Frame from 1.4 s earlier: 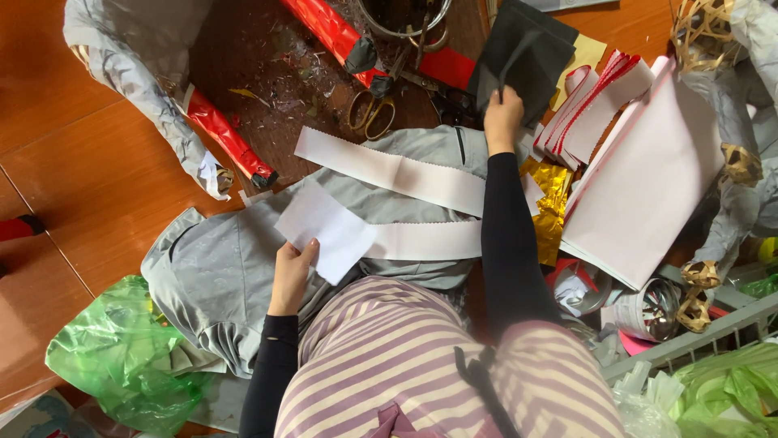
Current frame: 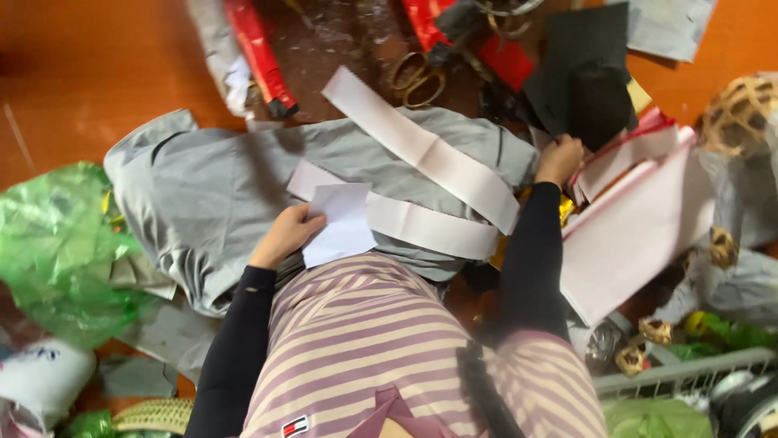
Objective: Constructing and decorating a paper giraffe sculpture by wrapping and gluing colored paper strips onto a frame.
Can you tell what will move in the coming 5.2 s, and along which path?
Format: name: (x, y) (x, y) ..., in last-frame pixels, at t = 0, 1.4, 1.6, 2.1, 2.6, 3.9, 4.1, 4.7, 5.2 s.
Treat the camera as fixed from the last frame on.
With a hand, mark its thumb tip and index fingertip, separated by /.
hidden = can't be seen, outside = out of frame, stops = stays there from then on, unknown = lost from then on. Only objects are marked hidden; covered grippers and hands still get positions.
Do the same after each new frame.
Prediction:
white paper square: (339, 224) (374, 217) (380, 196) (364, 204) (449, 226) (347, 207) (323, 196) (312, 175) (305, 159)
square black paper sheet: (577, 55) (577, 55) (577, 55) (577, 55) (577, 55) (392, 147) (371, 141) (347, 132) (334, 111)
rounded black paper offcut: (598, 107) (451, 103) (389, 127) (452, 143) (448, 186) (592, 116) stops
left hand: (324, 220)/(321, 220) (357, 207)/(364, 187) (357, 181)/(367, 182) (344, 194)/(351, 191) (426, 212)/(432, 207) (324, 212)/(329, 208) (309, 199)/(314, 201) (262, 181)/(267, 172) (269, 165)/(282, 159)
right hand: (556, 141)/(558, 136) (436, 162)/(437, 159) (375, 212)/(373, 192) (504, 159)/(501, 163) (471, 180)/(471, 184) (379, 171)/(370, 157) (351, 189)/(341, 146) (334, 176)/(328, 121) (333, 156)/(332, 109)

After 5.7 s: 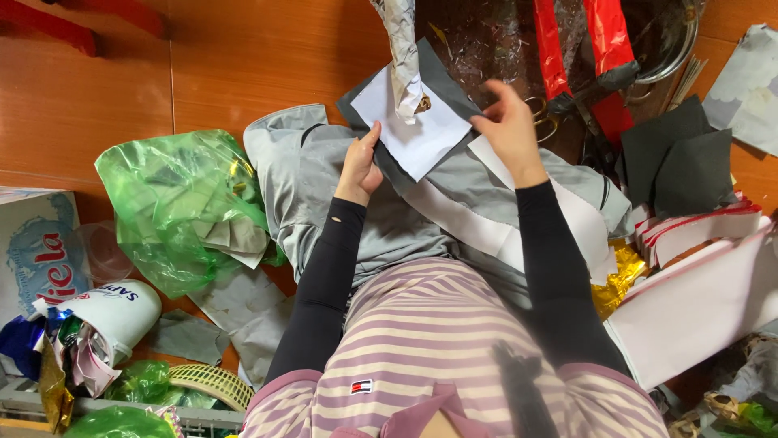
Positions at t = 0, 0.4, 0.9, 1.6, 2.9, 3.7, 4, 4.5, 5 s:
white paper square: (413, 128) (385, 99) (373, 87) hidden hidden hidden hidden hidden hidden
square black paper sheet: (440, 91) (425, 77) (400, 96) (414, 86) (439, 96) (422, 87) (418, 89) (412, 96) (405, 99)
paper-covered giraffe frame: (404, 43) (404, 43) (394, 29) (399, 26) (398, 23) (399, 21) (400, 18) (396, 24) (388, 23)
left hand: (376, 123)/(385, 120) (376, 112)/(399, 109) (399, 110)/(406, 99) (406, 87)/(402, 65) (422, 73)/(417, 62) (425, 77)/(425, 71) (423, 72)/(427, 66) (423, 73)/(425, 68) (416, 73)/(415, 79)
right hand: (470, 126)/(482, 85) (434, 131)/(426, 128) (414, 92)/(421, 91) (423, 79)/(429, 73) (445, 132)/(442, 126) (434, 94)/(427, 76) (426, 73)/(430, 57) (411, 64)/(418, 55) (435, 112)/(424, 82)

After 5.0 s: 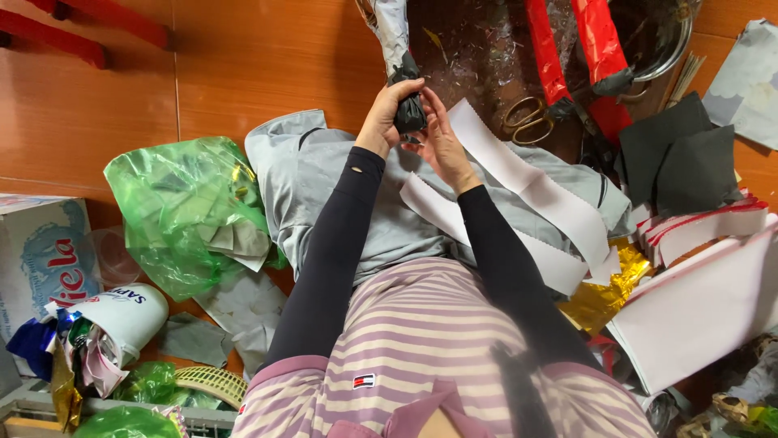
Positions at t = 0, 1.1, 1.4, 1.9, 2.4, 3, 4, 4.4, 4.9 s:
square black paper sheet: (408, 105) (392, 104) (386, 110) (402, 122) (393, 129) (395, 132) (406, 139) stops
red paper strip with white back: (532, 185) (574, 215) (682, 42) (664, 181) (645, 103) (463, 105) (453, 96) (456, 89) (467, 93)
paper-covered giraffe frame: (391, 30) outside outside outside outside outside (397, 8) stops
left hand: (419, 79)/(418, 85) (400, 82)/(397, 90) (394, 91)/(394, 94) (404, 105)/(409, 106) (401, 96)/(395, 98) (346, 82)/(381, 87) (371, 115)/(380, 115) (387, 120)/(385, 117) (405, 110)/(400, 95)
right hand: (438, 117)/(428, 88) (475, 143)/(478, 139) (689, 27)/(692, 21) (620, 20)/(613, 11) (627, 61)/(624, 35) (397, 122)/(382, 103) (436, 100)/(438, 96) (433, 101)/(436, 98) (443, 103)/(446, 96)

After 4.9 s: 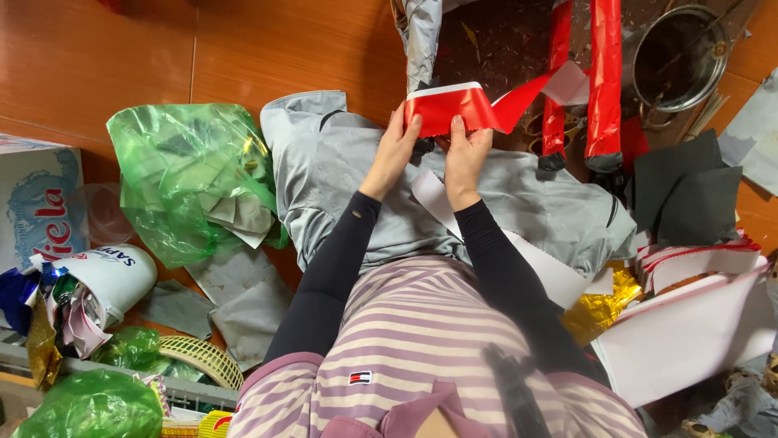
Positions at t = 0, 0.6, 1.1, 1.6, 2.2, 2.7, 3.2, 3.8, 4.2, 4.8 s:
square black paper sheet: (422, 146) (421, 149) (420, 150) (419, 154) (417, 154) (416, 158) (415, 161) (419, 163) (409, 159) (407, 167)
red paper strip with white back: (486, 112) (487, 95) (469, 84) (477, 106) (481, 122) (453, 5) (469, 111) (468, 100) (401, 112) (470, 85)
paper-covered giraffe frame: (428, 18) (429, 26) (424, 32) (428, 21) (426, 18) (422, 19) (451, 9) (438, 30) (439, 10) outside
left hand: (419, 116)/(415, 99) (432, 125)/(425, 104) (401, 106)/(438, 114) (403, 135)/(371, 100) (387, 128)/(389, 120) (476, 89)/(492, 60) (433, 126)/(421, 105) (438, 136)/(427, 107) (376, 103)/(329, 76) (483, 98)/(497, 40)
right hand: (458, 115)/(462, 108) (425, 130)/(444, 93) (408, 90)/(414, 93) (418, 89)/(401, 108) (417, 88)/(404, 95) (417, 129)/(429, 104) (443, 109)/(442, 105) (412, 89)/(406, 103) (416, 81)/(396, 89) (461, 107)/(449, 96)

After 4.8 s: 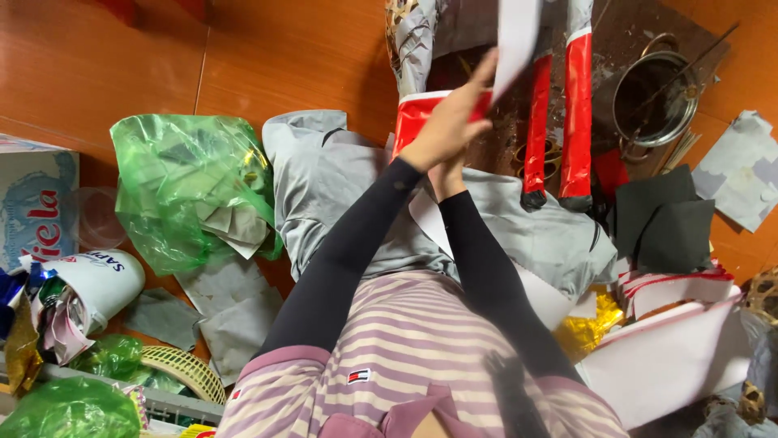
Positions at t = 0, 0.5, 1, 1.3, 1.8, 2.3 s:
red paper strip with white back: (468, 102) (453, 118) (415, 133) (400, 120) (470, 75) (427, 94)
paper-covered giraffe frame: (462, 22) (474, 27) (472, 30) (473, 27) (480, 4) outside
left hand: (480, 115)/(496, 60) (429, 138)/(407, 105) (438, 152)/(403, 98) (412, 118)/(361, 74) (477, 105)/(464, 35) (426, 106)/(395, 66)
right hand: (459, 123)/(448, 112) (444, 133)/(439, 153) (413, 92)/(404, 103) (416, 91)/(405, 101) (451, 104)/(438, 101) (443, 100)/(434, 124)

